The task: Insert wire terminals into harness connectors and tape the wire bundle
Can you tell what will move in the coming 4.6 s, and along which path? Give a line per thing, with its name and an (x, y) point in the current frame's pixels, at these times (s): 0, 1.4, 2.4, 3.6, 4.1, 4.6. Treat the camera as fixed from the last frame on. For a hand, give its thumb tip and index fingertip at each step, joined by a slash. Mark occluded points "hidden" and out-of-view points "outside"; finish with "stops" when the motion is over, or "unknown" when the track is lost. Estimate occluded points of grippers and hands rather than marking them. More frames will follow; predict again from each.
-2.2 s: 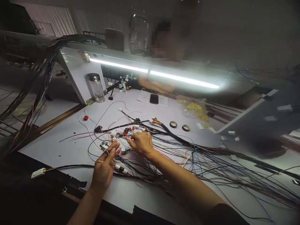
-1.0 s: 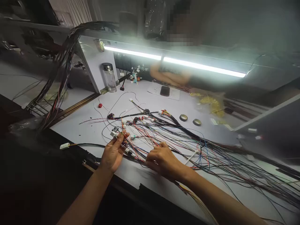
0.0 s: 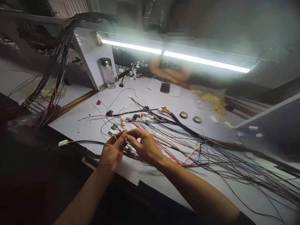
multicolored wire harness with connectors: (145, 140) (147, 142) (144, 144) (148, 145) stops
left hand: (125, 134)/(123, 132) (126, 138)/(124, 138) (115, 137)/(118, 133) (123, 137)/(126, 136) (125, 140)/(126, 139) (126, 139)/(125, 138)
right hand: (126, 137)/(124, 136) (133, 142)/(130, 140) (127, 142)/(128, 144) (130, 141)/(132, 144) (130, 143)/(130, 146) (130, 144)/(130, 147)

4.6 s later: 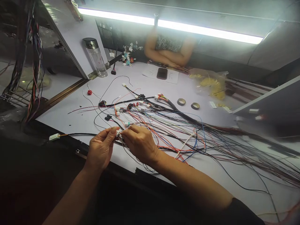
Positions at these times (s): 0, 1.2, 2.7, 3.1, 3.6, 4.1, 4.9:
multicolored wire harness with connectors: (143, 134) (144, 135) (149, 130) (152, 131) (151, 128) stops
left hand: (117, 130)/(117, 128) (119, 131)/(119, 129) (122, 114)/(127, 114) (129, 119)/(130, 126) (128, 118)/(130, 126) (129, 118)/(131, 125) (132, 119)/(131, 125)
right hand: (123, 134)/(123, 138) (127, 139)/(126, 140) (140, 143)/(142, 146) (142, 147)/(142, 149) (152, 112)/(150, 109) (155, 99)/(155, 102) (186, 105)/(182, 102)

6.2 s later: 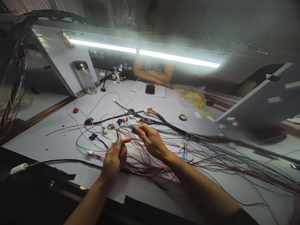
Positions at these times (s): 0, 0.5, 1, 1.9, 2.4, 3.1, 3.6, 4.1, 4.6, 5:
black tape roll: (135, 131) (130, 123) (128, 118) (132, 132) (130, 140) (132, 144) (132, 146) (133, 150) (135, 150) (136, 149)
left hand: (119, 140)/(128, 139) (124, 143)/(132, 147) (122, 140)/(128, 144) (121, 139)/(125, 141) (119, 141)/(128, 147) (125, 148)/(127, 157) (127, 150)/(128, 158) (125, 148)/(126, 154) (132, 148)/(129, 151) (130, 149)/(129, 152)
right hand: (137, 129)/(136, 131) (122, 124)/(121, 122) (121, 122)/(123, 115) (136, 128)/(132, 122) (131, 143)/(132, 138) (130, 150)/(132, 147) (131, 154)/(135, 152) (134, 155)/(138, 153) (135, 157)/(138, 154) (138, 155)/(137, 150)

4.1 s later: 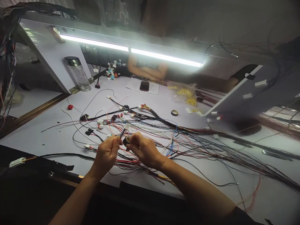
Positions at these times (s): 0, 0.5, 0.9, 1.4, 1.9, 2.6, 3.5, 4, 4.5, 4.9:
left hand: (119, 140)/(121, 145) (126, 140)/(124, 143) (124, 141)/(123, 144) (128, 142)/(126, 144) (127, 145)/(125, 147) (121, 143)/(123, 143) (124, 144)/(119, 133) (125, 144)/(118, 134) (126, 147)/(119, 134) (118, 139)/(119, 129)
right hand: (128, 146)/(131, 144) (129, 147)/(131, 145) (131, 146)/(131, 142) (129, 144)/(131, 140) (128, 146)/(127, 147) (126, 143)/(128, 148) (127, 144)/(125, 148) (128, 143)/(129, 141) (126, 141)/(126, 144) (126, 141)/(126, 146)

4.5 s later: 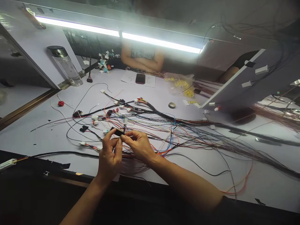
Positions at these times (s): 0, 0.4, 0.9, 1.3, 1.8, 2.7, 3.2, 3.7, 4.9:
black tape roll: (120, 133) (117, 134) (118, 146) (123, 147) (116, 153) (117, 158) (128, 147) (118, 141) (101, 153)
left hand: (122, 143)/(114, 129) (113, 135)/(114, 124) (118, 154)/(119, 146) (118, 152)/(117, 143) (120, 134)/(121, 136) (114, 134)/(114, 135) (117, 141)/(117, 138) (110, 137)/(107, 134) (110, 128)/(107, 130)
right hand: (122, 137)/(122, 140) (122, 136)/(122, 142) (122, 138)/(122, 142) (122, 139)/(121, 145) (121, 143)/(115, 149) (117, 169)/(123, 164) (128, 153)/(135, 151) (127, 142)/(126, 137) (104, 161)/(103, 154)

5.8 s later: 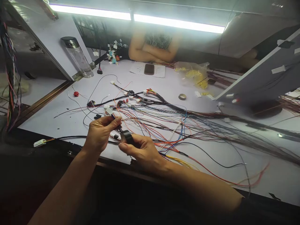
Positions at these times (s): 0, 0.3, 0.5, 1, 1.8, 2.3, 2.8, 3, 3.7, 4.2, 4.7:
black tape roll: (127, 138) (135, 132) (136, 131) (134, 126) (124, 130) (119, 139) (118, 140) (117, 142) (134, 131) (133, 131) (125, 125)
left hand: (122, 119)/(119, 118) (122, 122)/(124, 122) (126, 127)/(126, 126) (123, 129)/(120, 127) (122, 123)/(120, 125) (121, 123)/(121, 124) (123, 122)/(121, 126) (124, 122)/(121, 126) (123, 125)/(125, 126) (125, 129)/(125, 131) (120, 122)/(118, 125)
right hand: (120, 144)/(125, 149) (133, 132)/(133, 140) (136, 130)/(133, 136) (137, 123)/(136, 125) (122, 139)/(123, 137) (126, 137)/(127, 140) (120, 137)/(116, 133) (122, 136)/(118, 136) (131, 126)/(133, 129) (133, 129)/(133, 132) (134, 129)/(135, 125)

